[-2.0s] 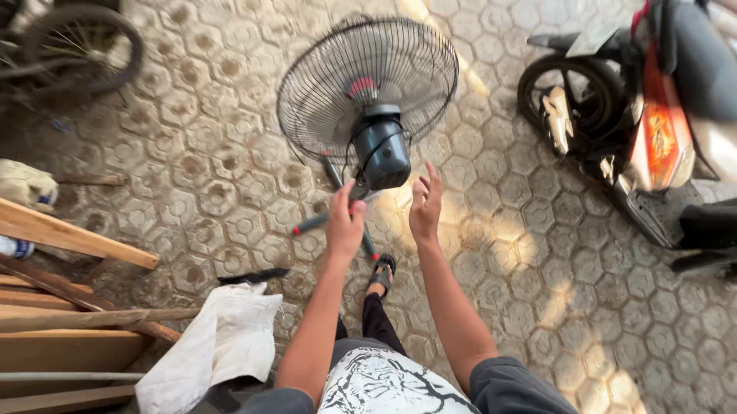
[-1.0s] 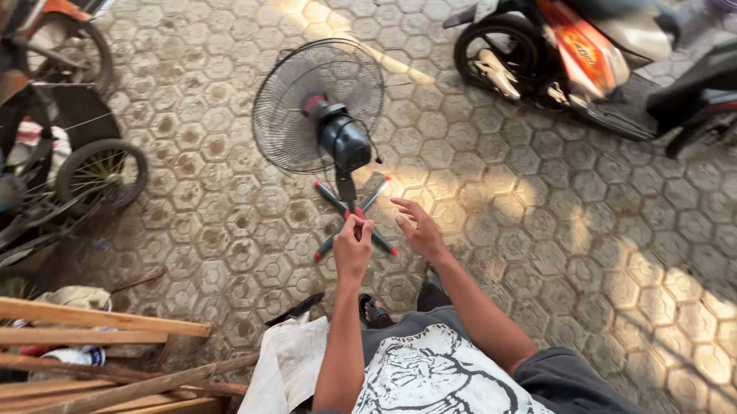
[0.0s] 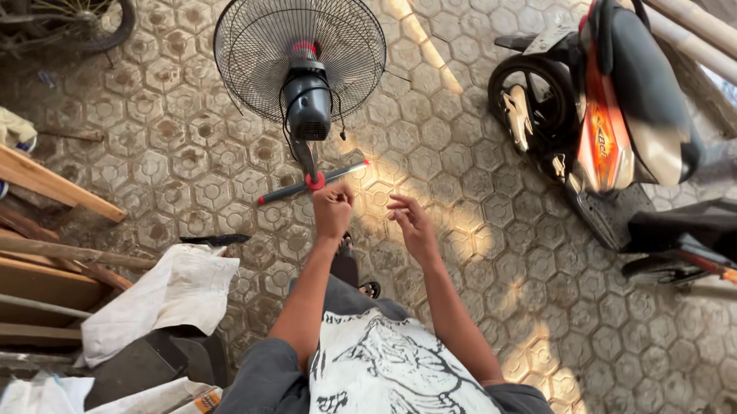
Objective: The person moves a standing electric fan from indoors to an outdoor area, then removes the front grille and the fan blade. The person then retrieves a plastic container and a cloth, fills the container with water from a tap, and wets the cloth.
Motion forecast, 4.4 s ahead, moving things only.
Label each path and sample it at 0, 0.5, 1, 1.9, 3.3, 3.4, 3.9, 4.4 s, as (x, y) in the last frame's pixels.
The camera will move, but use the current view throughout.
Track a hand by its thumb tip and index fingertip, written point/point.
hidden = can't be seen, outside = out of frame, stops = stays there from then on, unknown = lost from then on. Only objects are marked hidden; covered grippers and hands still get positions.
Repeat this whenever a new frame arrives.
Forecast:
left hand: (341, 204)/(349, 203) (318, 119)/(312, 106) (326, 65)/(308, 53) outside (333, 31)/(314, 29) (337, 37)/(316, 32) (343, 56)/(316, 51) (349, 73)/(321, 68)
right hand: (396, 211)/(392, 196) (399, 118)/(398, 96) outside outside (293, 6)/(268, 4) (295, 15)/(270, 11) (309, 43)/(273, 38) (315, 58)/(276, 46)

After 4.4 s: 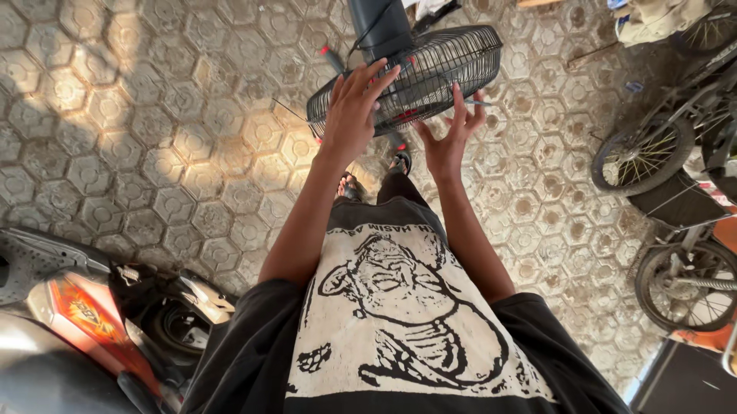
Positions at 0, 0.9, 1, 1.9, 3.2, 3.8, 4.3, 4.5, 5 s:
left hand: (368, 104)/(396, 68) (362, 86)/(384, 47) (360, 82)/(385, 44) (355, 32)/outside (304, 182)/(273, 165) (56, 137)/outside outside outside outside
right hand: (416, 126)/(457, 87) (416, 103)/(447, 61) (415, 101)/(448, 58) (401, 80)/(439, 20) (308, 182)/(290, 150) (79, 121)/(55, 80) outside outside outside

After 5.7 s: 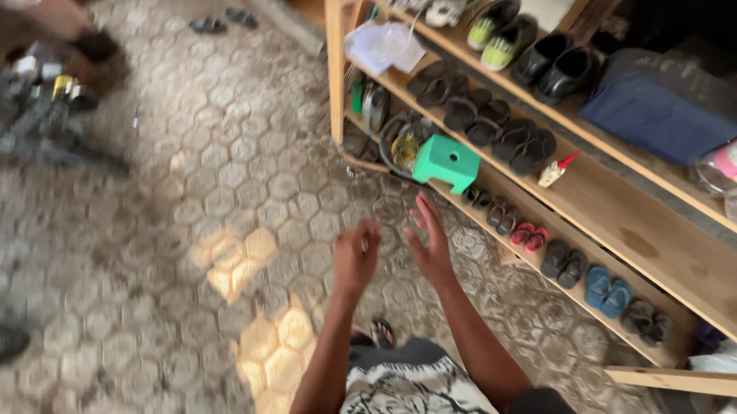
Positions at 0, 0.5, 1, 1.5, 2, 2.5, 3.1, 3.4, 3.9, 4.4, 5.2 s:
left hand: (379, 231)/(375, 225) (537, 272)/(564, 250) outside outside outside unknown
right hand: (407, 230)/(419, 199) (510, 316)/(531, 309) outside outside outside outside outside outside unknown

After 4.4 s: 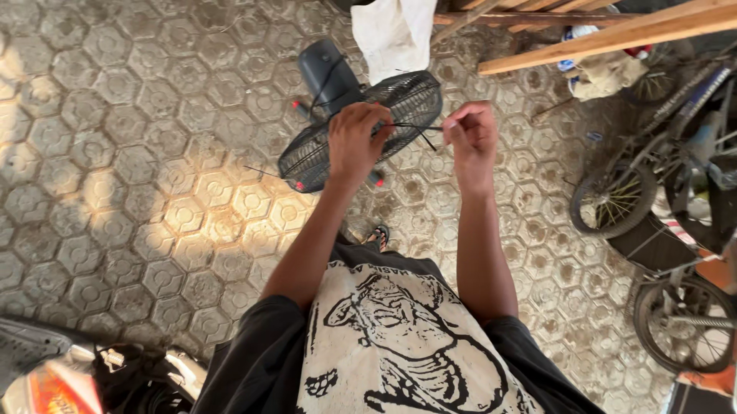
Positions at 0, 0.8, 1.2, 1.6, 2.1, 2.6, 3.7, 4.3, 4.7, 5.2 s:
thin black cable tie: (415, 127) (411, 131) (395, 131) (391, 132) (385, 133) (388, 132) (401, 125) (391, 129) (387, 123) (385, 122)
left hand: (391, 128)/(387, 123) (392, 151)/(385, 153) (392, 156)/(390, 156) (383, 150)/(379, 149) (381, 150)/(371, 148) (379, 165)/(380, 136) (392, 130)/(389, 131) (382, 138)/(383, 129) (378, 125)/(382, 117) (384, 124)/(382, 110)
right hand: (449, 119)/(459, 115) (430, 127)/(430, 108) (408, 135)/(408, 118) (406, 129)/(403, 122) (398, 129)/(397, 121) (397, 122)/(395, 120) (407, 126)/(410, 117) (397, 133)/(397, 130) (391, 128)/(394, 124) (388, 127)/(393, 123)

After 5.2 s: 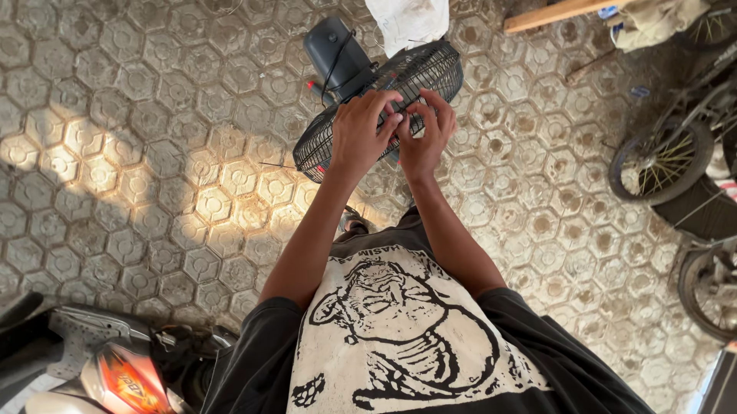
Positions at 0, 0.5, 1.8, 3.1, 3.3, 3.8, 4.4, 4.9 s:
round wire front grille with red cap: (388, 124) (388, 124) (398, 130) (403, 132) (403, 133) (403, 136) (406, 134) (400, 139)
thin black cable tie: (401, 113) (406, 119) hidden hidden hidden (437, 125) hidden hidden
left hand: (400, 116)/(397, 102) (400, 113)/(395, 108) (402, 148)/(393, 131) (413, 146)/(411, 139) (414, 148)/(412, 139) (413, 145)/(410, 139) (417, 148)/(418, 143) (415, 154)/(415, 151)
right hand: (404, 116)/(410, 112) (419, 115)/(422, 114) (424, 129)/(425, 125) (425, 122)/(433, 110) (425, 122)/(430, 115) (448, 126)/(437, 121) (538, 70)/(528, 64) (518, 105)/(517, 75)

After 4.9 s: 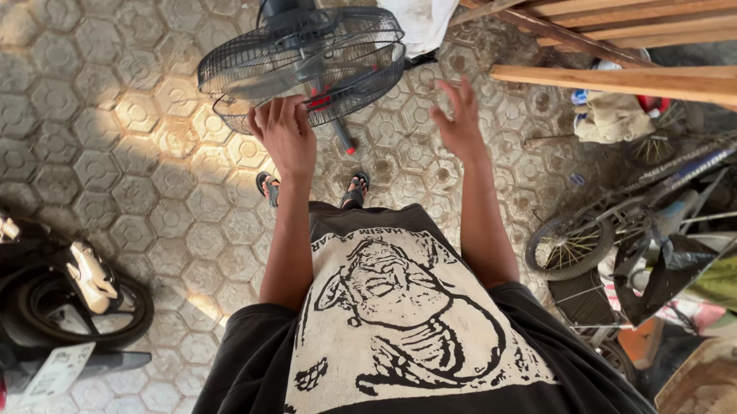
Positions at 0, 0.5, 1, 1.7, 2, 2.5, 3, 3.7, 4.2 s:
round wire front grille with red cap: (313, 97) (310, 102) (306, 93) (324, 82) (336, 72) (339, 65) (335, 76) (333, 91) (326, 104)
left hand: (300, 102)/(303, 100) (291, 121)/(293, 118) (348, 110)/(343, 88) (428, 83)/(420, 53) (426, 69)/(413, 59) (415, 62)/(415, 56) (407, 71)/(408, 62) (405, 89)/(402, 79) (404, 105)/(402, 94)
right hand: (430, 109)/(439, 79) (368, 119)/(362, 92) (365, 107)/(360, 81) (430, 81)/(431, 61) (426, 55)/(425, 38) (403, 49)/(408, 40) (423, 33)/(425, 29) (421, 57)/(416, 42) (405, 65)/(398, 80)

